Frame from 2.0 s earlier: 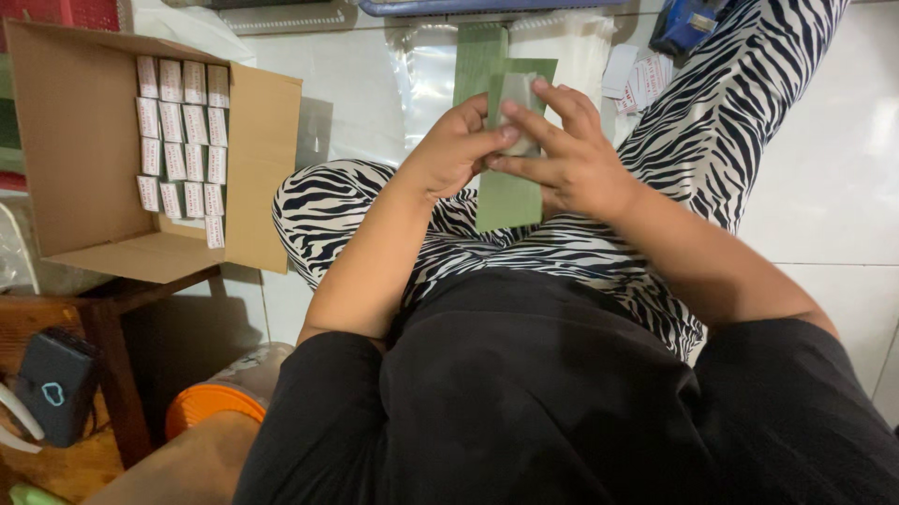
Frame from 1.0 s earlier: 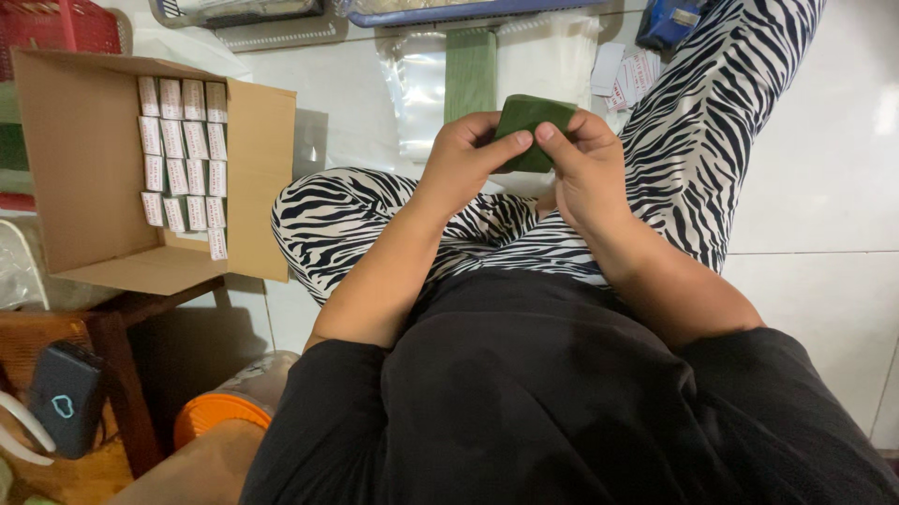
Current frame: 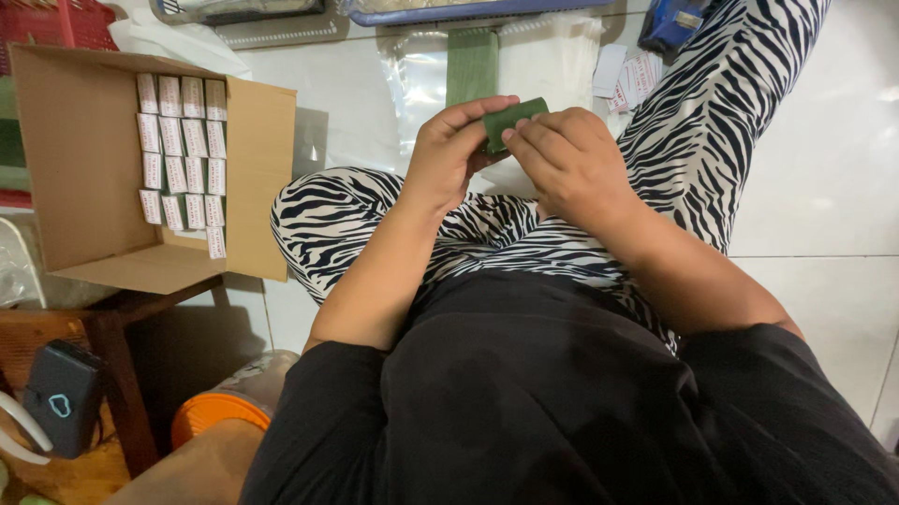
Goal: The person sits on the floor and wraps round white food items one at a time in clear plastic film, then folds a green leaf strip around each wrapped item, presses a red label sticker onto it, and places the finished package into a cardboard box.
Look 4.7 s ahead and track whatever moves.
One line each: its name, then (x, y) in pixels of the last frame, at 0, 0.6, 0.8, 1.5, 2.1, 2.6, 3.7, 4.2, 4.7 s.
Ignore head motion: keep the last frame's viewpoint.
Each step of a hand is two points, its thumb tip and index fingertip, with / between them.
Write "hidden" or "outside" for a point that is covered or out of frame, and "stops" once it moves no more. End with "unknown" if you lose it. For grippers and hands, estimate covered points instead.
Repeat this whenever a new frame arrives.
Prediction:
green leaf-wrapped package: (514, 123) (519, 113) (524, 108) (526, 104) (538, 117) (524, 121) (501, 131) (453, 99) (454, 94)
clear glossy plastic sheet: (420, 84) (420, 84) (420, 84) (411, 86) (417, 113) (521, 145) (505, 141) (475, 109) (479, 81)
left hand: (487, 123)/(503, 101) (469, 114)/(470, 87) (421, 87)/(381, 76) (413, 80)/(410, 41) (396, 96)/(395, 92) (498, 159)/(518, 122) (500, 137)/(496, 115) (445, 98)/(445, 81) (445, 93)/(443, 76)
right hand: (523, 167)/(509, 131) (531, 118)/(521, 103) (536, 112)/(529, 100) (540, 103)/(528, 93) (552, 118)/(542, 108) (539, 121)/(528, 112) (516, 130)/(499, 132) (611, 63)/(636, 25) (606, 62)/(612, 47)

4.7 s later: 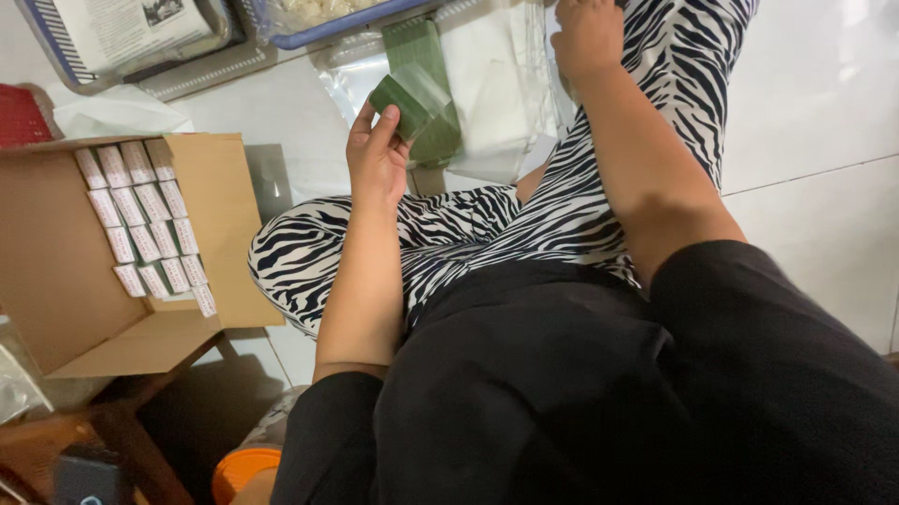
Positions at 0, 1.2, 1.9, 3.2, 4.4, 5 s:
green leaf-wrapped package: (400, 108) (397, 110) (412, 117) (407, 124) (474, 158) (470, 151)
red and white label sticker: hidden (494, 84) (420, 115) (411, 130) (475, 162) (475, 154)
left hand: (391, 110)/(385, 90) (383, 118)/(378, 95) (412, 125)/(382, 92) (414, 132)/(395, 98) (466, 159)/(452, 122) (459, 152)/(456, 140)
right hand: (553, 32)/(556, 15) (495, 95)/(505, 81) (429, 116)/(438, 113) (426, 131)/(419, 110) (482, 152)/(480, 131) (487, 191)/(472, 187)

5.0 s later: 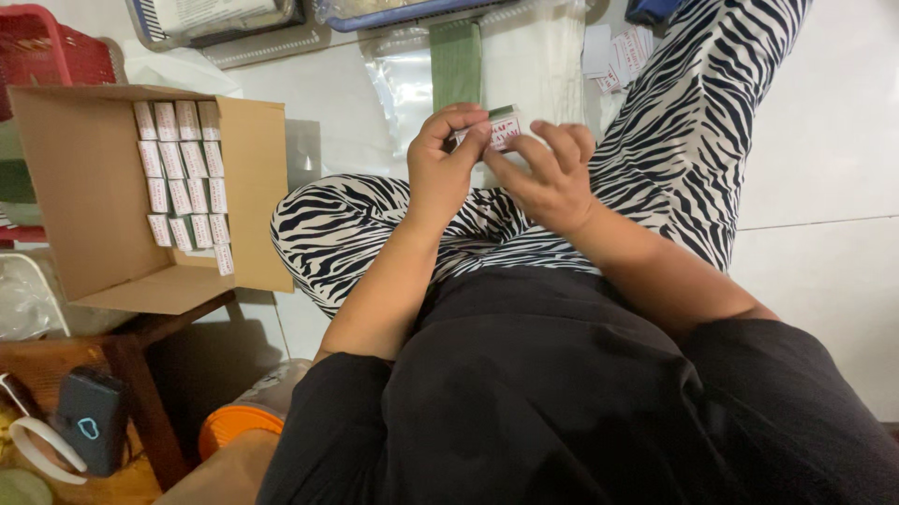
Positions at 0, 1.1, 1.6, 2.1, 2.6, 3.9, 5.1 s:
green leaf-wrapped package: (493, 129) (466, 111) (439, 94) (438, 103) (440, 114) (444, 123) (459, 157)
red and white label sticker: (497, 133) hidden hidden hidden hidden hidden (470, 147)
left hand: (483, 131)/(482, 120) (463, 122)/(456, 96) (439, 108)/(431, 80) (441, 115)/(433, 88) (461, 131)/(441, 106) (456, 145)/(443, 113) (466, 186)/(451, 139)

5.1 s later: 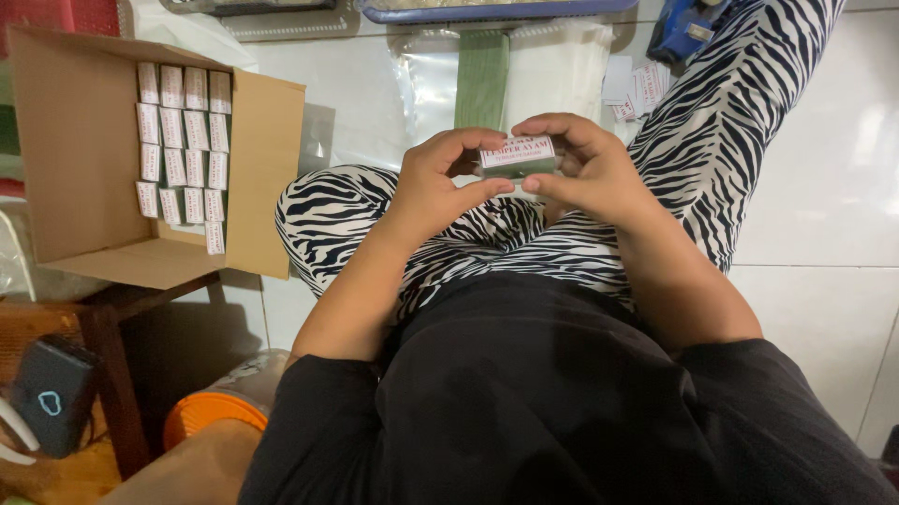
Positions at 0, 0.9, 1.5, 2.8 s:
green leaf-wrapped package: (518, 157) hidden hidden (193, 230)
left hand: (508, 189)/(500, 140) (165, 158)/(139, 141) (172, 227)/(158, 224) (531, 121)/(520, 70)
right hand: (531, 183)/(521, 129) (485, 156)/(475, 94) (470, 116)/(468, 65) (548, 100)/(568, 102)

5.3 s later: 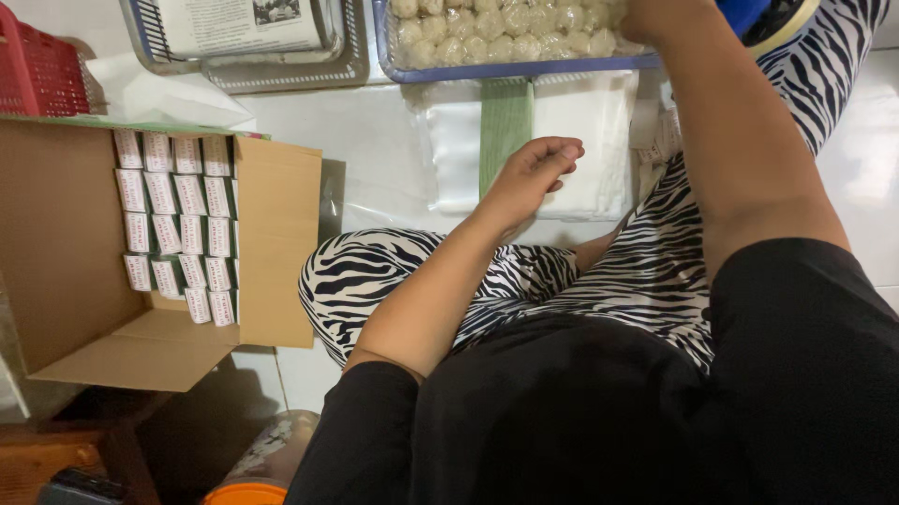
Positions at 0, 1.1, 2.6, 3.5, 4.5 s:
translucent plastic film: (576, 147) (589, 240) (628, 245) (596, 245) (625, 198)
round white food ball: hidden (590, 217) (648, 279) (607, 251) (633, 201)
left hand: (568, 152)/(577, 148) (561, 196)/(595, 162) (641, 294)/(636, 243) (583, 226)/(601, 208) (523, 151)/(493, 142)
right hand: (615, 30)/(613, 6) (656, 209)/(716, 176) (683, 268)/(677, 232) (647, 318)/(652, 264) (639, 208)/(635, 189)

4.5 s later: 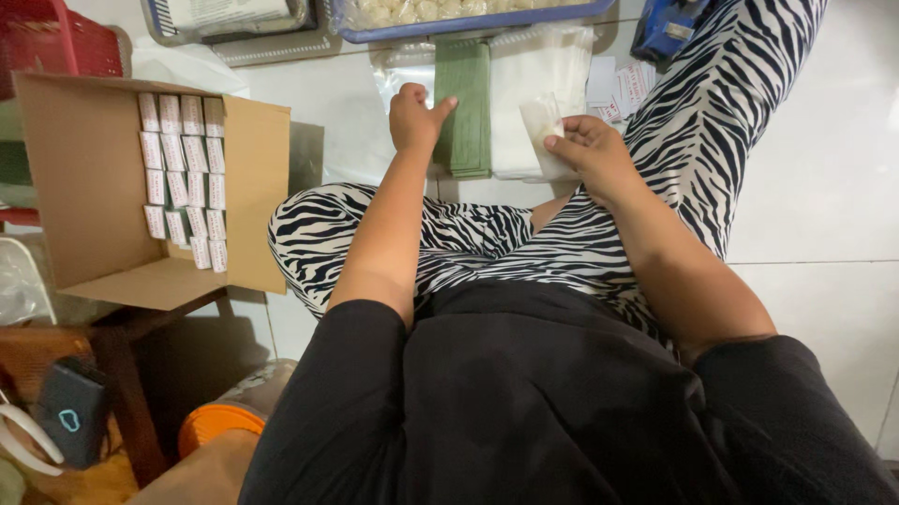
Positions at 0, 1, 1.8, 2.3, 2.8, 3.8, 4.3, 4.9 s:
translucent plastic film: (546, 136) (465, 109) (468, 121) (467, 133) (482, 137) hidden hidden hidden
round white food ball: (549, 136) (472, 123) (475, 134) (470, 144) (484, 158) hidden hidden hidden
green leaf strip: (464, 109) (471, 149) (468, 161) (467, 172) (477, 181) (507, 182) (497, 196) (482, 190)
left hand: (455, 96)/(428, 89) (430, 116)/(468, 104) (466, 135)/(478, 128) (463, 139)/(476, 130) (472, 149)/(487, 135) (501, 181)/(506, 170) (497, 191)/(499, 174) (480, 180)/(491, 167)
right hand: (551, 141)/(555, 127) (476, 131)/(486, 103) (476, 148)/(492, 127) (489, 158)/(500, 129) (510, 214)/(457, 188) (520, 173)/(520, 160) (512, 187)/(507, 165) (507, 215)/(483, 189)

